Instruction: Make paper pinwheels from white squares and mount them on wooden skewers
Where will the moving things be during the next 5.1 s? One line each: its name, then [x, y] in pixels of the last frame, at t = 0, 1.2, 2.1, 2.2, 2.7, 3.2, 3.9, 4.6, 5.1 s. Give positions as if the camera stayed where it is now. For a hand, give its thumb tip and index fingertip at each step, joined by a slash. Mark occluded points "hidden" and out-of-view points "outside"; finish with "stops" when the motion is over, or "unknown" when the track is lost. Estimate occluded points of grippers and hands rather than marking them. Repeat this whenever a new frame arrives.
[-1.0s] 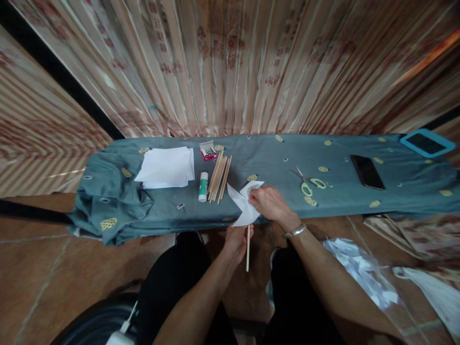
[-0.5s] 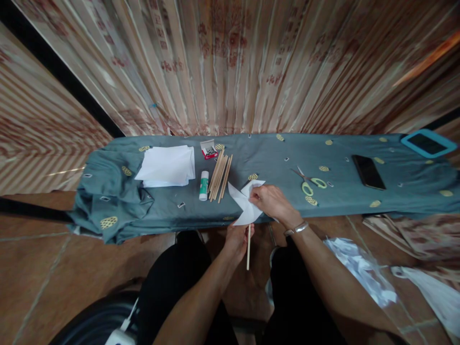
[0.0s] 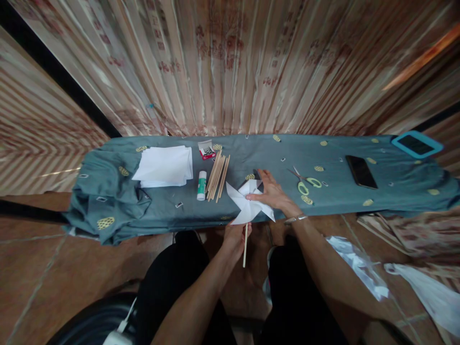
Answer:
left hand: [251, 220]/[247, 217] [256, 218]/[255, 218] [258, 216]/[255, 218] [258, 216]/[255, 218] [257, 216]/[255, 217] [258, 214]/[256, 217] [258, 214]/[258, 216] [257, 212]/[258, 215] [259, 208]/[259, 211]
right hand: [246, 197]/[258, 170] [244, 198]/[254, 175] [245, 198]/[254, 176] [245, 198]/[254, 176] [244, 198]/[254, 176] [244, 197]/[253, 176] [243, 197]/[253, 177] [244, 195]/[255, 175] [247, 187]/[258, 171]

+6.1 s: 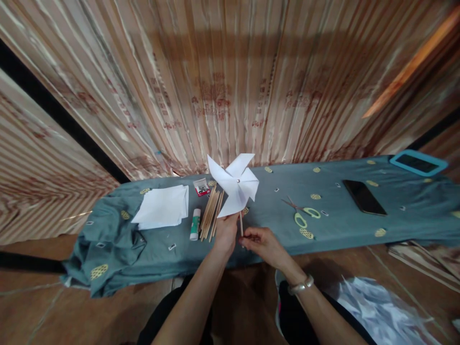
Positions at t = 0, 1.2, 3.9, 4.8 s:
white paper pinwheel on wooden skewer: [237, 184] [256, 185] [249, 183] [252, 184]
left hand: [244, 206]/[240, 209] [252, 226]/[251, 221] stops
right hand: [237, 241]/[242, 247] [276, 202]/[278, 192] unknown

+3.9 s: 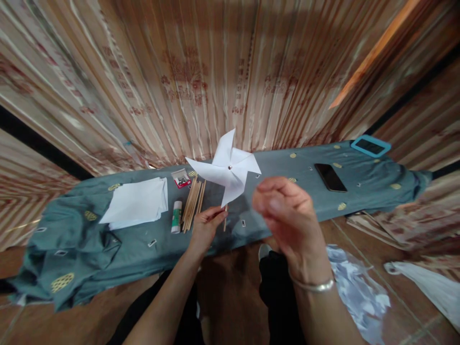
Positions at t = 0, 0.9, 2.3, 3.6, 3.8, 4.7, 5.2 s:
white paper pinwheel on wooden skewer: [229, 171] [232, 172] [244, 180] [235, 175] [235, 174] [237, 175] [232, 173]
left hand: [230, 212]/[227, 208] [230, 213]/[229, 208] [235, 220]/[234, 216] [231, 214]/[232, 210] stops

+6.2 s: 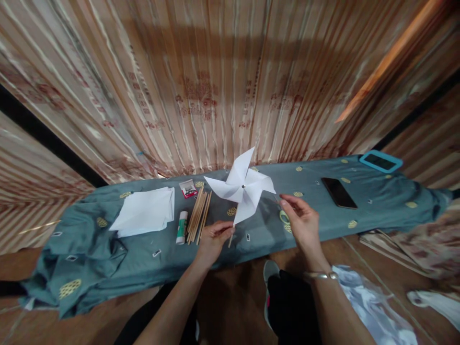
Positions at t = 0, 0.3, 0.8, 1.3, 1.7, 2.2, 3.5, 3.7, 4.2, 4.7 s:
white paper pinwheel on wooden skewer: [242, 189] [252, 194] [243, 188] [242, 187] [244, 187] [244, 188] [245, 189] [253, 194] [247, 190] [244, 188]
right hand: [280, 201]/[279, 199] [280, 200]/[279, 195] [263, 208]/[261, 210] [245, 217]/[242, 221] [241, 220]/[238, 222] [258, 211]/[258, 208] [283, 201]/[282, 201] [285, 199]/[289, 188] [269, 206]/[270, 201] [255, 212]/[257, 207]

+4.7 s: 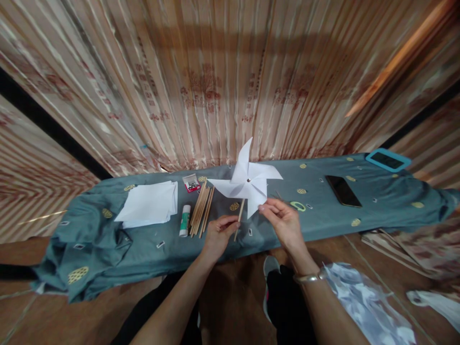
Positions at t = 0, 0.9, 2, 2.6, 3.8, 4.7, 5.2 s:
white paper pinwheel on wooden skewer: [247, 183] [251, 186] [247, 183] [249, 183] [247, 148] [303, 164] [300, 167]
left hand: [240, 224]/[241, 220] [243, 227]/[243, 223] [240, 224]/[241, 220] [243, 224]/[243, 220] [239, 213]/[236, 207] [251, 227]/[249, 218] [250, 228]/[249, 219]
right hand: [259, 207]/[260, 202] [284, 194]/[288, 185] [260, 205]/[264, 197] [249, 210]/[252, 202] [251, 198]/[251, 204] [318, 191]/[322, 195] unknown

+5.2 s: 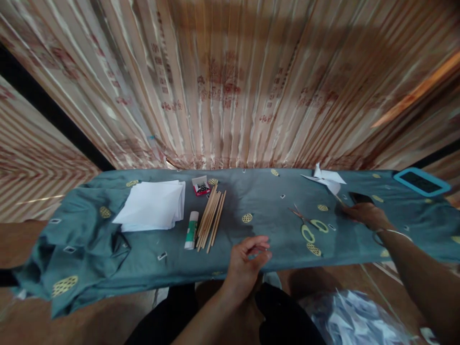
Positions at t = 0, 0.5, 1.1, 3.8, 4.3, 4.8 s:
white paper square: [151, 204] [151, 204] [151, 204] [153, 206] [153, 202] [161, 197]
left hand: [272, 253]/[270, 240] [269, 250]/[274, 246] [247, 250]/[243, 228] [277, 286]/[280, 273] unknown

